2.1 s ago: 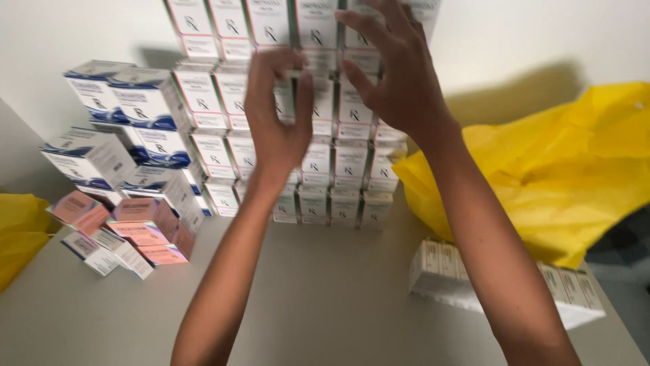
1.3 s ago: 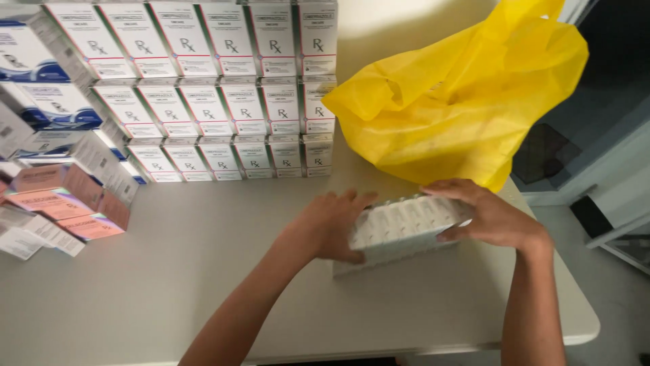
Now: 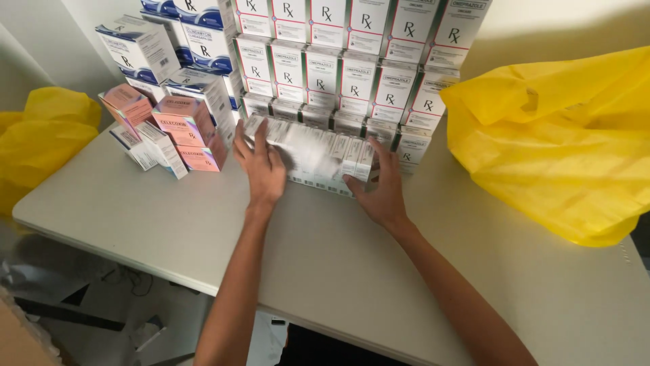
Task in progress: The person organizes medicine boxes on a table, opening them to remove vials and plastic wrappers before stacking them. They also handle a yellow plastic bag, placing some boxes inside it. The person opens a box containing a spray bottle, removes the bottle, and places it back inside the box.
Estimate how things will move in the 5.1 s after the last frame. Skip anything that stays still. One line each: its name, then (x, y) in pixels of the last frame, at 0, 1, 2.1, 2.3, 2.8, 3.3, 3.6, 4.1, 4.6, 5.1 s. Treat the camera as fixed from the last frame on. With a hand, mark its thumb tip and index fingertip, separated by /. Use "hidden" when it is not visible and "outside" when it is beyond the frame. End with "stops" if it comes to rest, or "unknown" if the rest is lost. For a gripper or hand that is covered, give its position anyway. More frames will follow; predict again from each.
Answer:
wrapped row of white medicine boxes: (310, 157) (287, 147) (310, 94) stops
white and green omeprazole box: hidden (322, 258) (355, 208) (377, 136) outside outside outside outside stops
left hand: (272, 152)/(265, 121) (262, 136)/(251, 121) (325, 234)/(314, 185) (363, 177)/(346, 105) outside outside outside outside outside outside
right hand: (345, 180)/(371, 139) (311, 166)/(311, 144) (367, 240)/(380, 200) (368, 177)/(414, 145) outside outside outside outside outside outside

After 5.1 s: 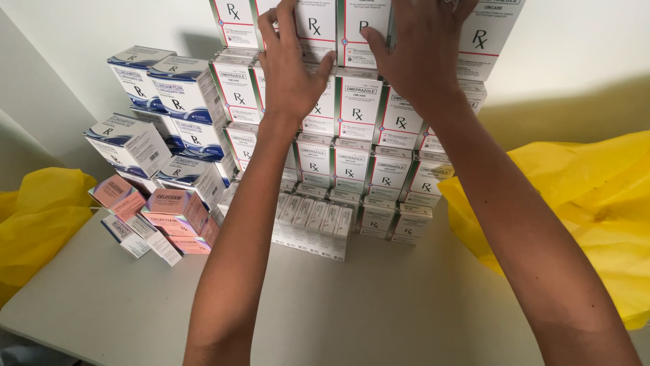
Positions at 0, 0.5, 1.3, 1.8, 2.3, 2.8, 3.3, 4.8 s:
yellow plastic bag with boxes: (574, 213) (574, 213) (574, 213) (611, 211) (621, 205) (623, 208) (620, 207) (591, 189)
left hand: (330, 57)/outside (327, 58)/outside (546, 145)/(570, 138) (542, 200)/(573, 172) (510, 227)/(575, 185) (502, 232)/(557, 186) (506, 197)/(548, 151) (501, 181)/(533, 143)
right hand: (376, 37)/outside (382, 39)/outside (566, 153)/(582, 165) (642, 242)/(632, 223) (564, 264)/(551, 245) (506, 247)/(509, 230) (551, 209)/(538, 185) (593, 254)/(608, 227)

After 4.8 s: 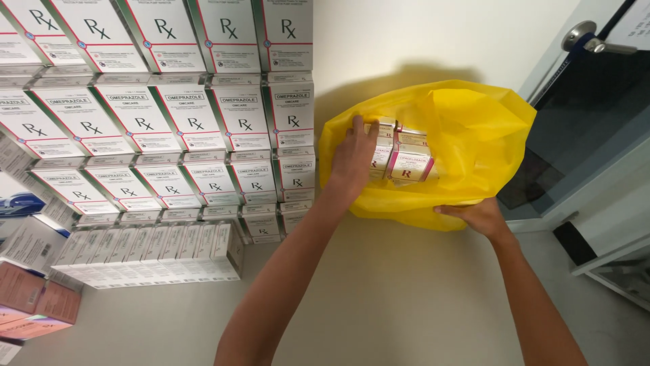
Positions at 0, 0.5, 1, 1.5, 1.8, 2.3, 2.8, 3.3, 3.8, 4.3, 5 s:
yellow plastic bag with boxes: (432, 153) (421, 142) (430, 136) stops
white and magenta Rx box: (410, 161) (410, 161) (410, 161) (423, 153) (427, 152) (404, 247) (334, 308) (330, 314) (325, 333) (326, 337) (329, 326)
left hand: (358, 162)/(374, 122) (356, 151)/(367, 101) (371, 116)/(401, 99) (408, 165)/(405, 133) (404, 166)/(416, 132) (376, 205)/(376, 174) (319, 276)/(318, 263) (333, 293)/(309, 260) (325, 319)/(313, 277) (309, 312)/(315, 288) (292, 290)/(295, 293)
right hand: (437, 209)/(443, 183) (463, 194)/(471, 171) (428, 163)/(423, 135) (422, 172)/(426, 136) (426, 171)/(433, 134) (421, 229)/(422, 174) (337, 295)/(342, 259) (333, 311)/(336, 277) (329, 322)/(332, 275) (337, 317)/(333, 289) (325, 314)/(350, 273)

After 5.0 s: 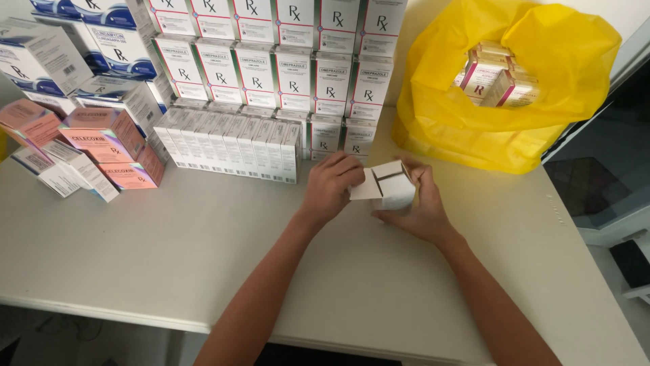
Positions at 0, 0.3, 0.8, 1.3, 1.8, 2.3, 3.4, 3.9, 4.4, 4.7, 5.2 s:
white and magenta Rx box: (391, 187) (392, 190) (389, 190) (392, 194) (394, 198) (396, 200) (412, 181) (407, 182) (401, 184) (380, 213) (381, 219)
clear plastic bottle: hidden hidden hidden (394, 192) (395, 194) (397, 195) (358, 179) (360, 179) (355, 169) (356, 168) (376, 178)
left hand: (350, 184)/(355, 181) (353, 197)/(375, 182) (376, 187)/(376, 183) (379, 213)/(372, 209) (387, 216)/(384, 197) (390, 198)/(395, 183) (343, 152)/(359, 141) (346, 153)/(359, 138) (336, 147)/(346, 130) (324, 146)/(332, 125) (352, 154)/(360, 130)
right hand: (376, 213)/(406, 177) (380, 207)/(405, 172) (380, 205)/(402, 187) (385, 211)/(411, 177) (383, 211)/(416, 189) (380, 207)/(420, 192) (396, 192)/(437, 177) (392, 192)/(432, 177) (386, 204)/(415, 175) (374, 209)/(391, 183) (375, 208)/(396, 162)

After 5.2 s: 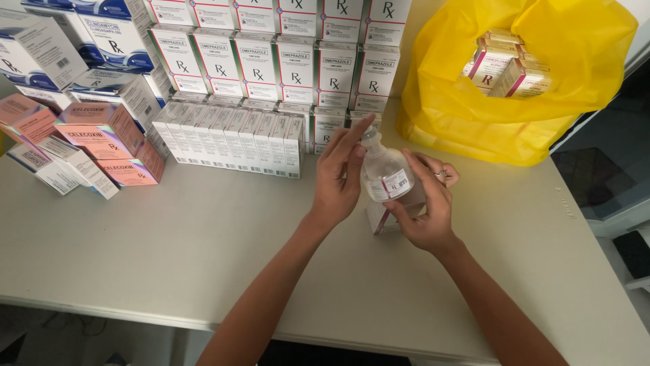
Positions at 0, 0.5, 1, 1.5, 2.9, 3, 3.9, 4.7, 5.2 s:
white and magenta Rx box: (391, 213) (391, 213) (391, 213) (391, 213) (391, 176) (394, 177) (397, 193) (399, 187) (397, 181)
clear plastic bottle: (385, 171) (398, 173) (399, 164) (393, 142) (420, 125) (413, 132) (402, 159) (401, 156) hidden
left hand: (360, 146)/(369, 120) (403, 197)/(390, 120) (401, 180)/(401, 138) (390, 155)/(397, 118) (369, 152)/(369, 122) (374, 152)/(381, 130) (383, 190)/(372, 166) (386, 191)/(374, 155) (395, 172)/(390, 144)
right hand: (383, 202)/(406, 154) (403, 194)/(411, 182) (380, 211)/(429, 143) (385, 166)/(393, 123) (403, 148)/(414, 114) (396, 156)/(410, 119) (385, 136)/(410, 132) (386, 159)/(405, 153) (410, 165)/(403, 158)

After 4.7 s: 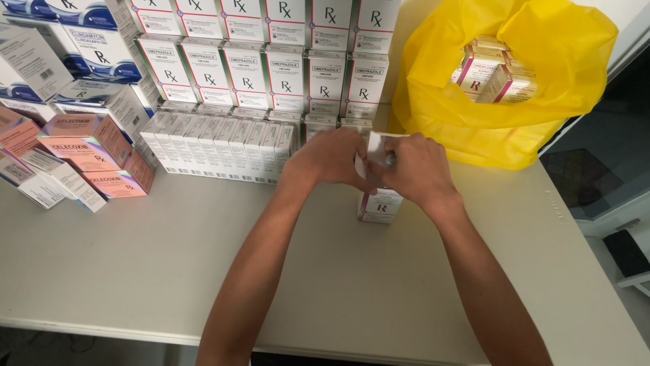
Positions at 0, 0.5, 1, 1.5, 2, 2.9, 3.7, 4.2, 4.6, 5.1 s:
white and magenta Rx box: (380, 195) (377, 190) (378, 188) (376, 190) (376, 190) (375, 192) (157, 207) (127, 181) (130, 183) (128, 176)
left hand: (369, 198)/(357, 161) (377, 179)/(372, 151) (369, 175)/(367, 120) (366, 180)/(377, 154) (367, 190)/(376, 167) (368, 191)/(373, 171) (142, 191)/(154, 172) (103, 177)/(114, 167) (115, 171)/(119, 155) (351, 82)/(357, 59)
right hand: (368, 166)/(388, 160) (392, 172)/(385, 165) (394, 174)/(396, 156) (392, 187)/(389, 165) (392, 186)/(391, 173) (395, 194)/(393, 178) (169, 213)/(161, 188) (142, 186)/(137, 168) (152, 184)/(132, 156) (373, 77)/(366, 74)

